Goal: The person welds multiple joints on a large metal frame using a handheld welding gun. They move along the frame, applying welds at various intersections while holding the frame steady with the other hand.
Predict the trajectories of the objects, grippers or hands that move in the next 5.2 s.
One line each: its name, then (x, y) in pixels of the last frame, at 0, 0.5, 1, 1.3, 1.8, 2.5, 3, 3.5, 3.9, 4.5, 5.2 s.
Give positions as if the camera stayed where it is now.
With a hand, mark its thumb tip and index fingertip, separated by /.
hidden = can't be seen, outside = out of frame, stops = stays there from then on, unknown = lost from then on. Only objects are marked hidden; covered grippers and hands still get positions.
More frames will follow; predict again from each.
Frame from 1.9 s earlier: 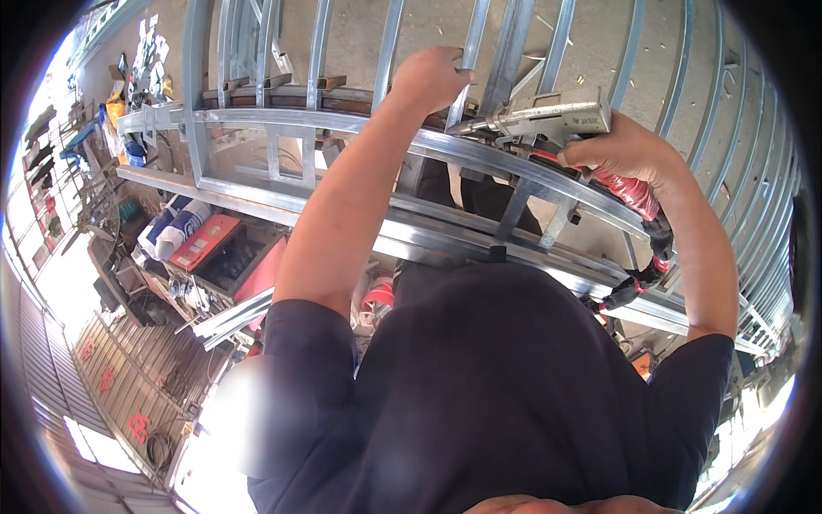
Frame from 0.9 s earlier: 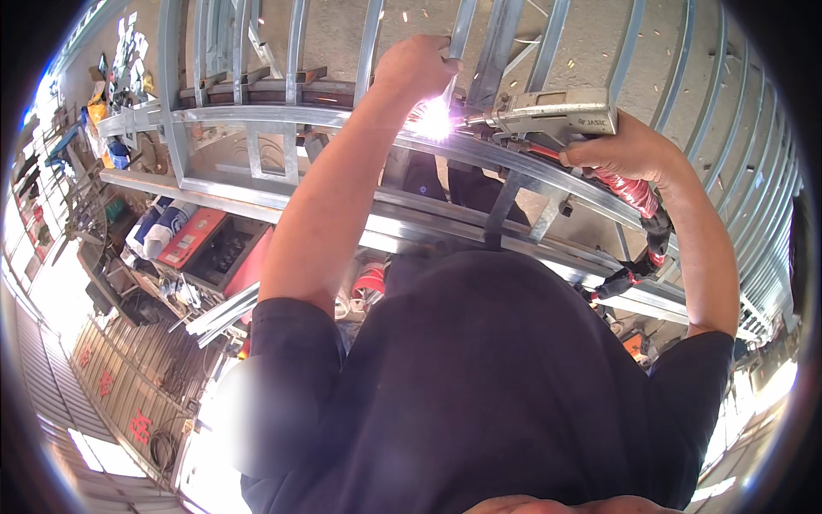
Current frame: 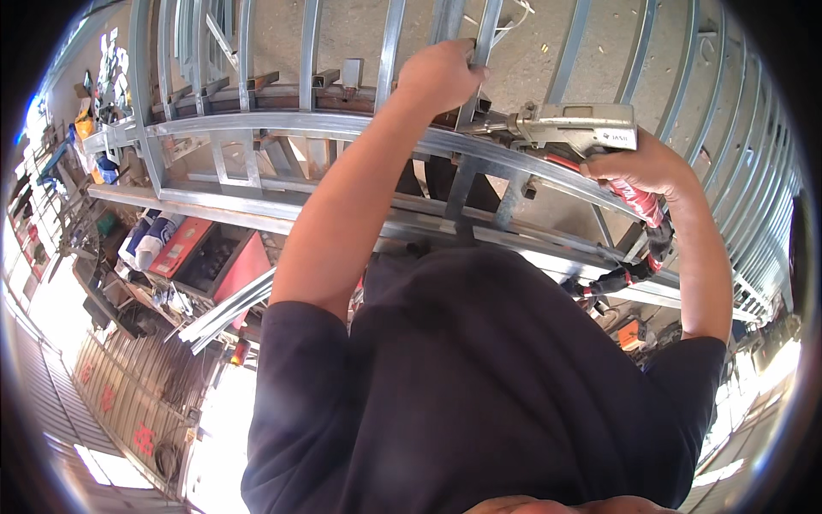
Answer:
handheld welding gun: (582, 131) (582, 129) (586, 133) (593, 136) (599, 142) (635, 162) (633, 161) (636, 162) (639, 164) (671, 197) (668, 191)
left hand: (484, 73)/(470, 58) (480, 73)/(460, 50) (479, 73)/(464, 62) (483, 74)/(467, 61) (483, 75)/(467, 64) (546, 95)/(529, 74) (540, 94)/(525, 81) (539, 93)/(526, 78) (539, 92)/(526, 78) (606, 124)/(585, 98) (603, 126)/(583, 101)
right hand: (585, 169)/(584, 146) (584, 169)/(579, 144) (589, 171)/(584, 143) (593, 174)/(590, 146) (599, 181)/(598, 147) (638, 199)/(627, 173) (635, 196)/(622, 168) (637, 198)/(625, 167) (640, 201)/(628, 170) (673, 228)/(664, 199) (670, 223)/(660, 199)

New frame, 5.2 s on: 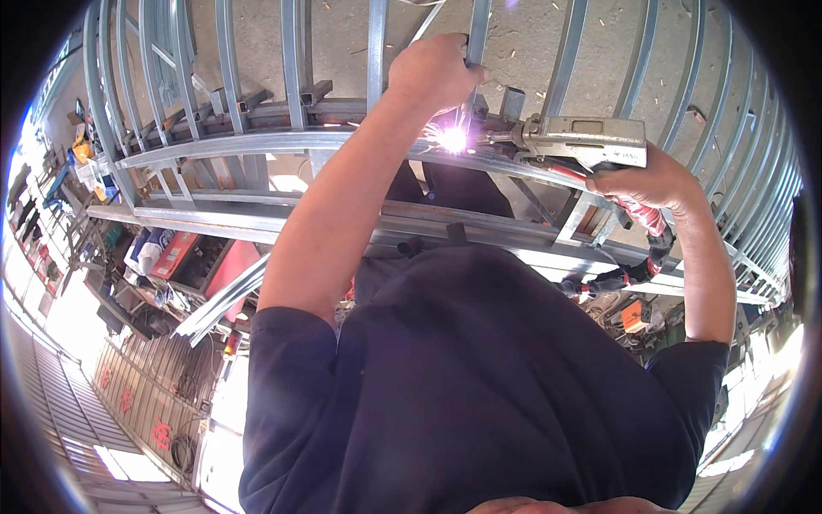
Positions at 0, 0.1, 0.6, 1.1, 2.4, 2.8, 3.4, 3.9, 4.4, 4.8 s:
handheld welding gun: (592, 143) (592, 143) (597, 145) (603, 150) (290, 252) (182, 215) (166, 195) (176, 196) stops
left hand: (483, 77)/(460, 55) (483, 76)/(460, 57) (477, 73)/(455, 55) (479, 76)/(458, 52) (202, 167)/(167, 170) (203, 164)/(171, 163) (198, 169)/(171, 164) (193, 174)/(170, 165) (198, 165)/(171, 164) (200, 163)/(170, 164)
right hand: (593, 185)/(588, 156) (593, 186)/(590, 158) (597, 188)/(593, 158) (602, 191)/(599, 161) (290, 287)/(295, 237) (190, 242)/(184, 199) (181, 209)/(156, 186) (194, 204)/(159, 189) stops

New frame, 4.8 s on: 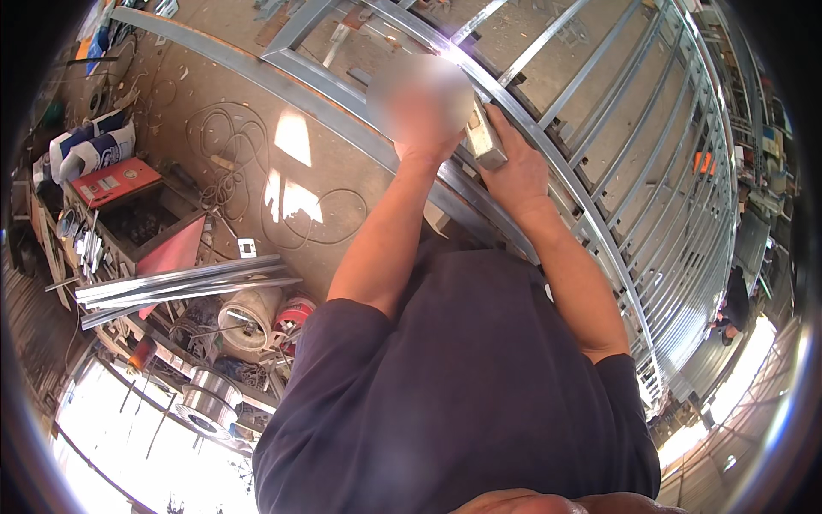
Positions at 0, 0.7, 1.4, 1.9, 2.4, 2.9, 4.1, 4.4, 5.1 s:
handheld welding gun: (483, 134) (518, 167) (507, 165) (513, 169) (563, 198) (498, 138) (495, 135) (498, 137) (529, 164)
left hand: (461, 123)/(417, 79) (466, 121)/(444, 86) (463, 117)/(426, 83) (467, 127)/(420, 79) (389, 104)/(344, 83) (318, 116)/(312, 138) stops
right hand: (479, 159)/(487, 105) (509, 191)/(528, 142) (502, 192)/(519, 143) (506, 198)/(523, 147) (548, 225)/(563, 179) (496, 168)/(484, 145) (493, 162)/(482, 152) (496, 165)/(486, 153) (529, 192)/(517, 174)

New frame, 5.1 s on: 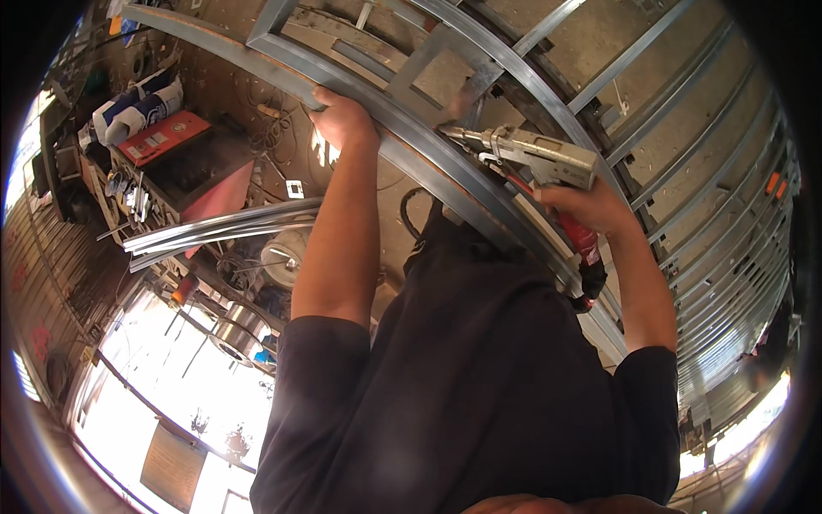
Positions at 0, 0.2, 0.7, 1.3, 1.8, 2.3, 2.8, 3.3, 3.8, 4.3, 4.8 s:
handheld welding gun: (547, 158) (546, 159) (548, 162) (555, 170) (671, 306) (643, 318) (620, 290) (617, 292) (617, 291) (622, 302) (625, 313)
left hand: (314, 87)/(318, 110) (315, 86)/(319, 112) (314, 87)/(318, 111) (316, 85)/(321, 111) (316, 83)/(300, 103) (593, 261)/(589, 217) stops
right hand: (538, 195)/(534, 166) (536, 195)/(533, 172) (538, 197)/(536, 174) (546, 208)/(544, 173) (643, 319)/(649, 307) (632, 329)/(657, 306) (610, 304)/(633, 281) (605, 305)/(632, 282) (608, 305)/(631, 281) (610, 313)/(637, 291) (611, 326)/(638, 305)

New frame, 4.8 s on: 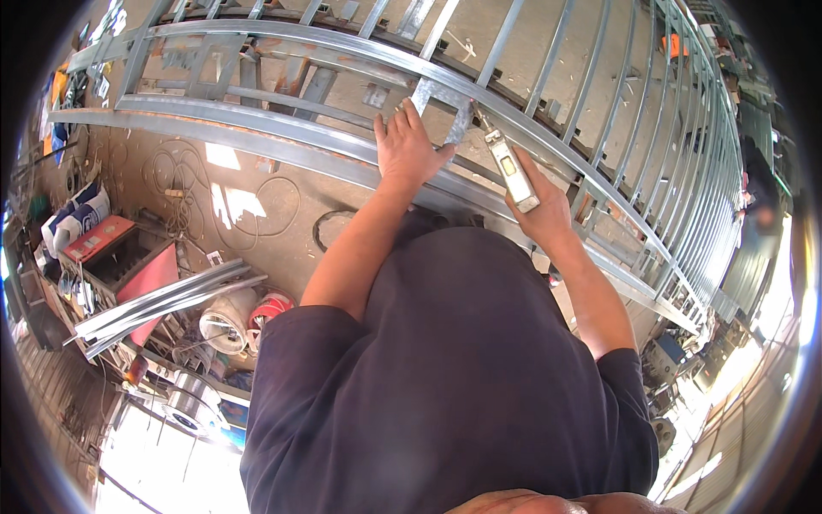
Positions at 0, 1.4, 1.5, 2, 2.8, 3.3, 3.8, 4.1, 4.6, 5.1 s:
handheld welding gun: (511, 170) (527, 178) (551, 191) (509, 142) (486, 136) (488, 137) (507, 140) (533, 155) (531, 162) (532, 163)
left hand: (450, 148)/(403, 100) (445, 143)/(397, 97) (413, 131)/(361, 100) (293, 142)/(290, 168) (292, 147)/(293, 175) (290, 147)/(293, 175) (292, 144)/(294, 175) stops
right hand: (510, 198)/(517, 147) (524, 207)/(531, 155) (543, 217)/(550, 166) (516, 171)/(500, 145) (492, 165)/(475, 148) (496, 167)/(479, 152) (513, 170)/(499, 156) (540, 184)/(521, 165) (536, 189)/(518, 170) (538, 192)/(520, 175)

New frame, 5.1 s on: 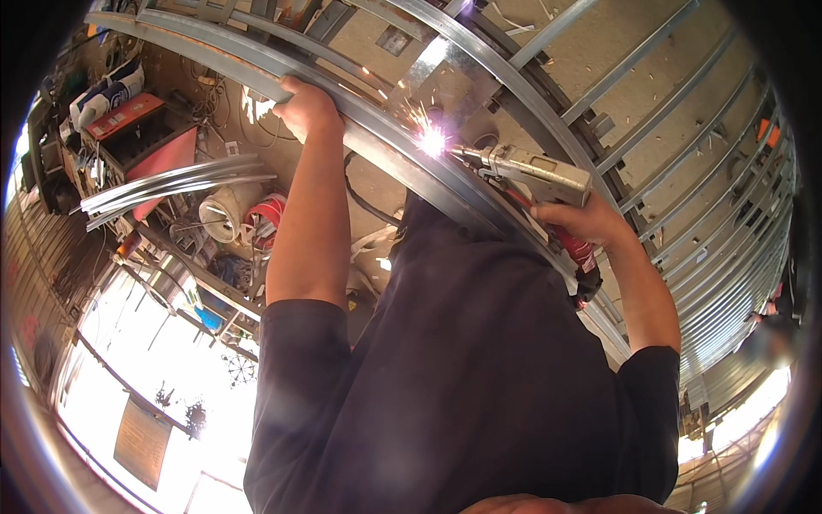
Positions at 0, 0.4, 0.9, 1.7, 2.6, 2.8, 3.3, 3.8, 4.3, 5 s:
handheld welding gun: (547, 177) (550, 183) (627, 225) (669, 340) (610, 285) (606, 282) (604, 283) (606, 284) (608, 301) (613, 302)
left hand: (285, 76)/(282, 103) (286, 78)/(282, 104) (284, 75)/(286, 96) (582, 257)/(575, 216) (585, 256)/(573, 210) stops
right hand: (536, 215)/(530, 184) (537, 218)/(532, 186) (597, 257)/(596, 238) (652, 358)/(673, 331) (602, 296)/(625, 275) (600, 294)/(621, 273) (596, 294)/(617, 273) (596, 297)/(620, 275) (597, 312)/(623, 293) (608, 315)/(626, 295)

